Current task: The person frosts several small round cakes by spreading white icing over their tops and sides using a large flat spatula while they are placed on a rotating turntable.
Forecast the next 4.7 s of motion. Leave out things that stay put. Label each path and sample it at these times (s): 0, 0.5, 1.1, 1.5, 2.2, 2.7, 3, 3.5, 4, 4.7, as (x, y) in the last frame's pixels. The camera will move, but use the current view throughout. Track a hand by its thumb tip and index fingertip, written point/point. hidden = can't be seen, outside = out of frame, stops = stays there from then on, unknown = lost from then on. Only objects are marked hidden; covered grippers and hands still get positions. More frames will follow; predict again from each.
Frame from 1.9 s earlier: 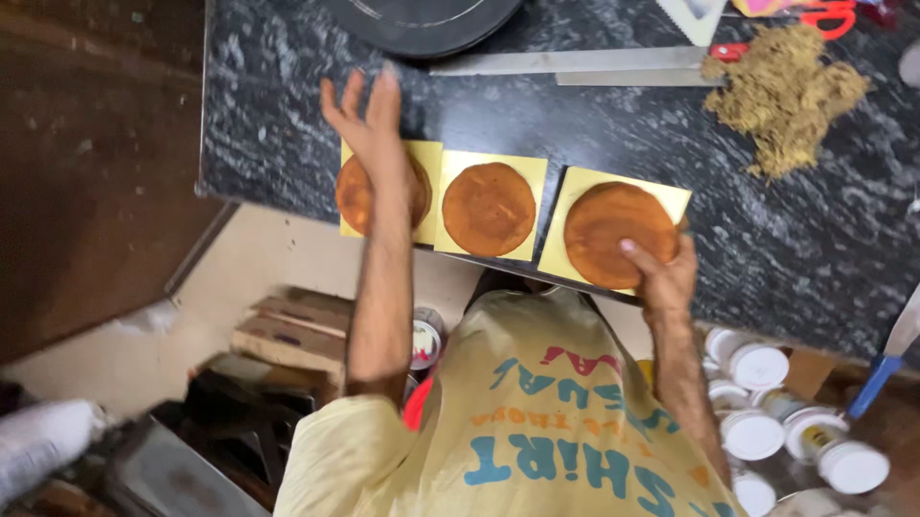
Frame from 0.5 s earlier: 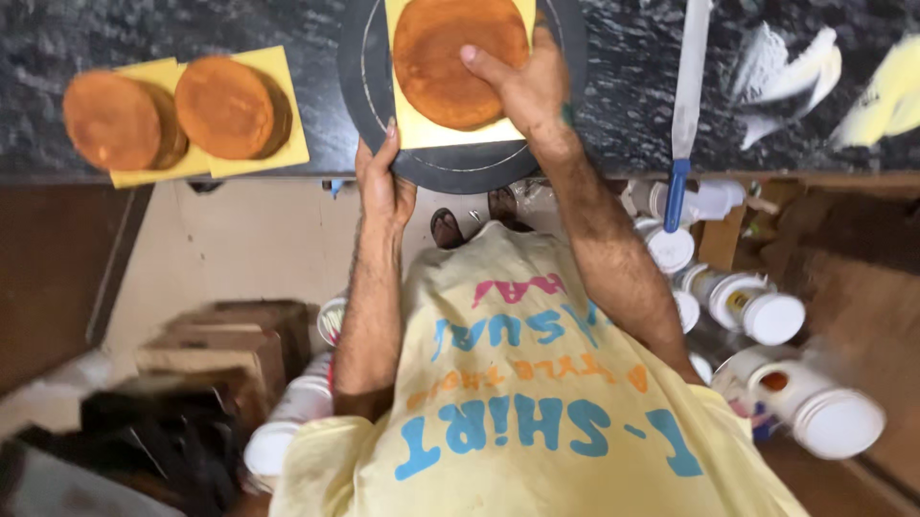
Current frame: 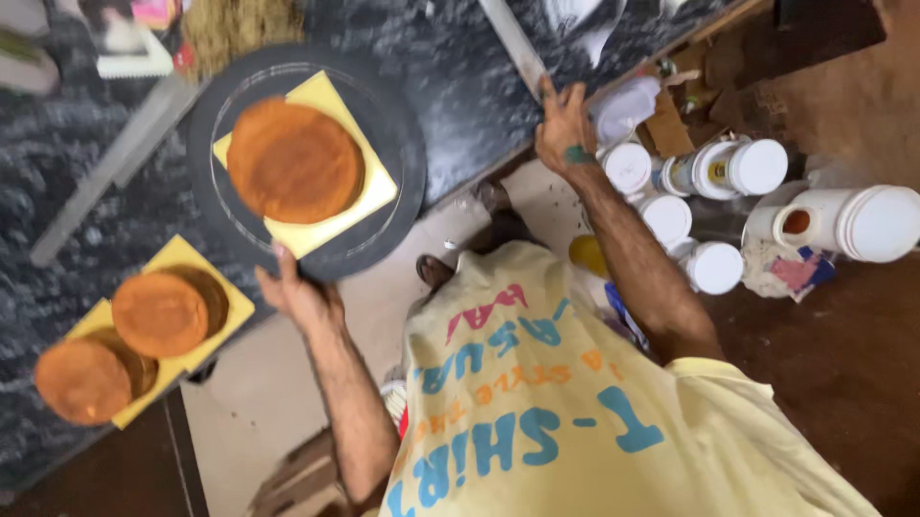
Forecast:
round cake on gold board: (295, 161) (295, 161) (295, 161) (295, 161) (295, 161) (295, 161) (295, 161) (295, 161) (295, 161) (254, 202)
dark round turntable: (308, 161) (266, 203) (253, 209) (278, 191) (280, 174) (281, 173) (289, 148) (300, 123) (268, 169) (317, 164)
blue-handled flat spatula: (526, 60) (568, 35) outside (713, 11) (601, 24) (652, 21) (556, 45) (570, 44) (613, 51) (312, 180)
left hand: (280, 248)/(258, 253) (242, 276)/(240, 276) (239, 293)/(238, 290) (225, 265)/(224, 267) (229, 243)/(231, 242) (229, 242)/(223, 247) (238, 234)/(231, 243) (255, 206)/(247, 221) (229, 251)/(225, 252) (226, 214)/(219, 209)
right hand: (548, 106)/(564, 82) outside (636, 81)/(639, 44) (716, 72)/(715, 49) (592, 97)/(597, 63) (661, 69)/(654, 59) (580, 89)/(584, 55) (585, 97)/(585, 70) (646, 110)/(639, 105) (405, 174)/(367, 159)

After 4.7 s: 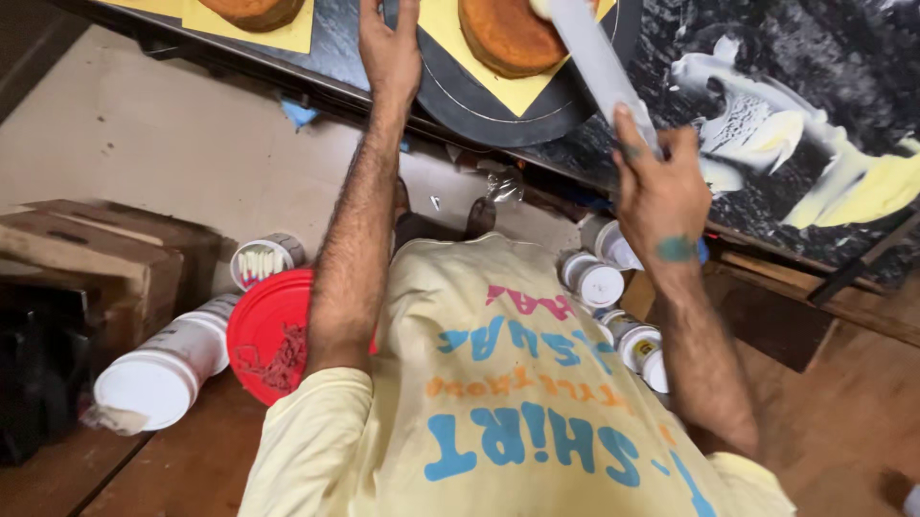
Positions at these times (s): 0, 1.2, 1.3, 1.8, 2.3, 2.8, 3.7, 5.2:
round cake on gold board: (517, 29) (528, 16) (529, 6) (552, 11) (548, 23) (551, 11) (598, 5) outside
dark round turntable: (510, 46) (513, 32) (519, 23) (538, 33) (533, 45) (532, 27) (529, 32) (517, 29)
blue-handled flat spatula: (609, 79) (636, 74) (605, 66) (581, 88) (582, 109) (581, 78) outside (656, 65)
left hand: outside (452, 71)/(429, 59) (465, 78)/(442, 70) outside (440, 0)/outside (514, 145)/(497, 117) (533, 103)/(528, 94) outside/(404, 6)
right hand: (623, 150)/(624, 107) (637, 136)/(634, 93) (610, 149)/(613, 111) (584, 168)/(589, 125) (598, 178)/(593, 137) (576, 170)/(588, 124) outside (641, 167)/(665, 129)

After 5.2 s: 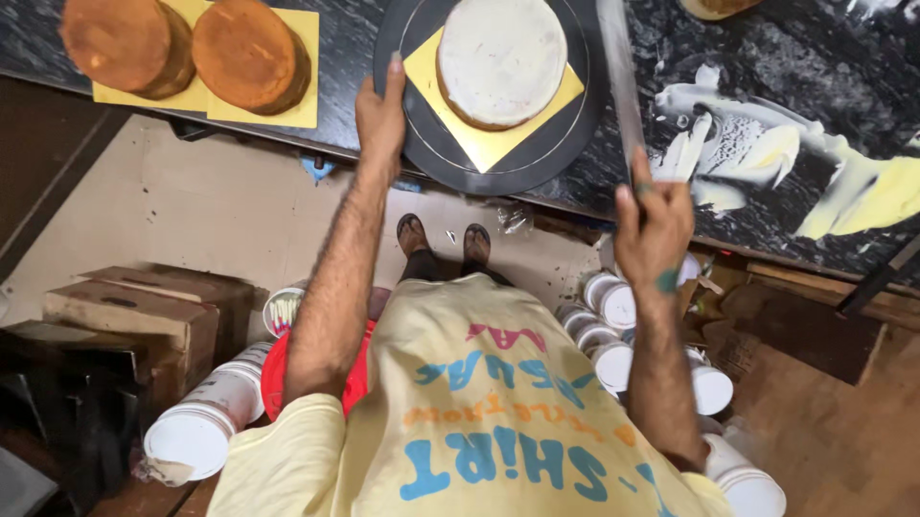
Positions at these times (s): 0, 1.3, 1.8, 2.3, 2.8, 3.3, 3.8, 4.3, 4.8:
round cake on gold board: (502, 62) (469, 49) (278, 59) hidden hidden hidden hidden hidden hidden
round cake on gold board: (250, 56) (250, 56) (250, 56) (250, 56) (250, 56) (257, 126) (468, 89) (497, 103) (478, 90)
dark round turntable: (489, 83) (460, 71) (504, 134) (504, 134) (504, 134) (504, 134) (504, 134) (486, 117) (469, 100)
blue-handled flat spatula: (624, 101) (627, 49) (541, 88) (589, 168) (765, 227) (675, 209) (688, 204) (592, 146) (565, 146)
left hand: (389, 59)/(389, 68) (423, 125)/(399, 117) (260, 142)/(276, 129) (229, 72)/(197, 59) (222, 186)/(256, 187) (233, 178)/(234, 165) (374, 133)/(378, 125) (412, 125)/(371, 98) (419, 138)/(399, 124)
right hand: (622, 194)/(640, 158) (602, 95)/(644, 58) (516, 144)/(530, 136) (549, 192)/(586, 180) (735, 255)/(763, 239) (660, 274)/(660, 269) (676, 256)/(697, 235) (599, 229)/(615, 191) (574, 213)/(561, 169)

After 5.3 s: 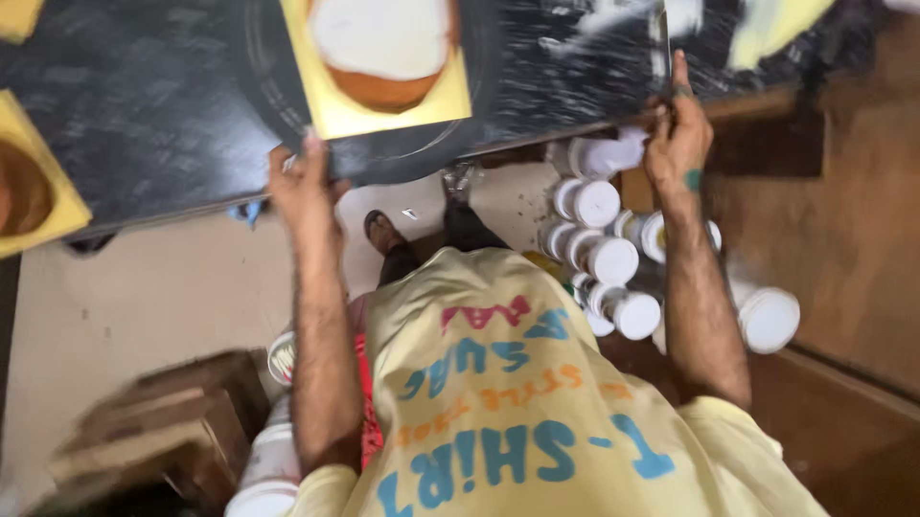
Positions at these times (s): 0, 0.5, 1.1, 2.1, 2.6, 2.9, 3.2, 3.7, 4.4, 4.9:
round cake on gold board: (382, 40) (382, 40) (382, 40) (460, 54) (411, 50) (421, 53) (415, 54) (423, 55) (418, 40) (418, 31)
dark round turntable: (367, 65) (401, 37) (389, 55) (453, 73) (401, 66) (413, 68) (414, 65) (409, 69) (401, 57) (410, 53)
blue-handled flat spatula: (666, 43) (608, 92) (559, 136) (611, 88) (524, 78) (479, 96) (510, 84) (477, 113) (515, 77) (457, 123)
left hand: (314, 136)/(303, 139) (315, 146)/(301, 133) (307, 149)/(288, 135) (336, 68)/(315, 60) (394, 142)/(382, 136) (324, 86)/(317, 84) (399, 140)/(379, 136) (358, 126)/(363, 131) (388, 120)/(374, 116) (393, 142)/(374, 130)
right hand: (664, 105)/(680, 53) (620, 120)/(635, 89) (574, 155)/(566, 151) (629, 178)/(635, 147) (557, 146)/(534, 110) (538, 161)/(520, 122) (544, 147)/(531, 109) (535, 173)/(518, 138) (547, 150)/(539, 107) (511, 182)/(504, 131)

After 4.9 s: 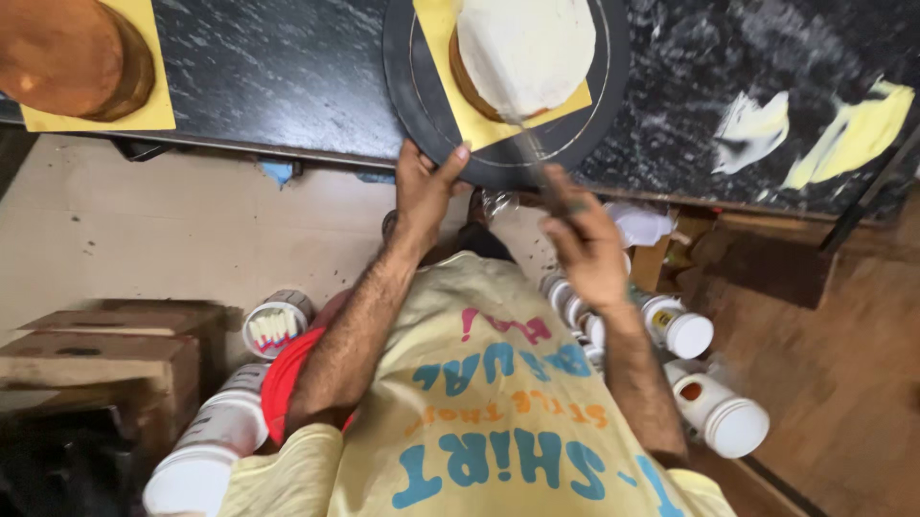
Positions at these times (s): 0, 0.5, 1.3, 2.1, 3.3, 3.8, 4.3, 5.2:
round cake on gold board: (523, 55) (504, 43) (475, 5) (453, 66) (433, 69) (341, 90) hidden hidden
round cake on gold board: (69, 55) (69, 55) (69, 55) (69, 55) (69, 55) (69, 55) (69, 55) (144, 145)
dark round turntable: (506, 72) (481, 72) (468, 57) (450, 103) (433, 107) (639, 133) stops
blue-handled flat spatula: (529, 146) (692, 81) (525, 25) (592, 114) (498, 92) (553, 47) (644, 183) (710, 217)
left hand: (462, 145)/(445, 129) (478, 158)/(465, 148) (413, 109)/(389, 105) (342, 89)/(315, 87) (399, 159)/(373, 151) (293, 163)/(307, 151) unknown
right hand: (559, 214)/(571, 167) (718, 175)/(705, 132) (577, 25)/outside (582, 200)/(595, 165) (516, 164)/(518, 122) (518, 122)/(544, 100) (607, 211)/(638, 193) (696, 254)/(689, 248)

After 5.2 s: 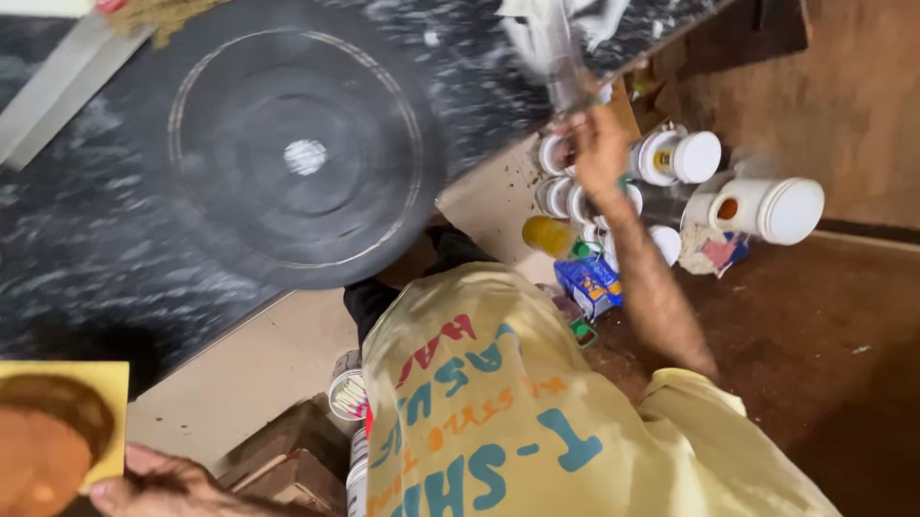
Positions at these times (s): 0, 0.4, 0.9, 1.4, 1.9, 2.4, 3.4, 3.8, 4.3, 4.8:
round cake on gold board: (40, 452) (189, 253) (238, 225) (288, 178) (265, 193) (262, 197) (176, 285) (179, 269) (158, 290) (183, 295)
dark round turntable: (299, 151) (299, 151) (299, 151) (299, 151) (299, 151) (299, 151) (299, 151) (226, 250) (213, 219) (224, 251)
blue-handled flat spatula: (565, 72) (481, 105) (586, 11) (536, 51) (542, 76) (519, 89) (468, 119) (274, 182) (258, 200) (310, 165)
left hand: (110, 476)/(99, 453) (206, 331)/(197, 307) (248, 303)/(242, 286) (305, 266)/(292, 248) (283, 286)/(266, 268) (282, 297)/(270, 286) (206, 303)/(171, 302) (184, 282)/(180, 267) (229, 284)/(234, 265) (234, 279)/(253, 283)
right hand: (578, 118)/(571, 115) (536, 134)/(532, 120) (596, 65)/(609, 16) (563, 95)/(562, 81) (556, 63)/(550, 64) outside (504, 149)/(490, 128) (343, 194)/(291, 184) (348, 214)/(305, 209) (374, 172)/(326, 169)

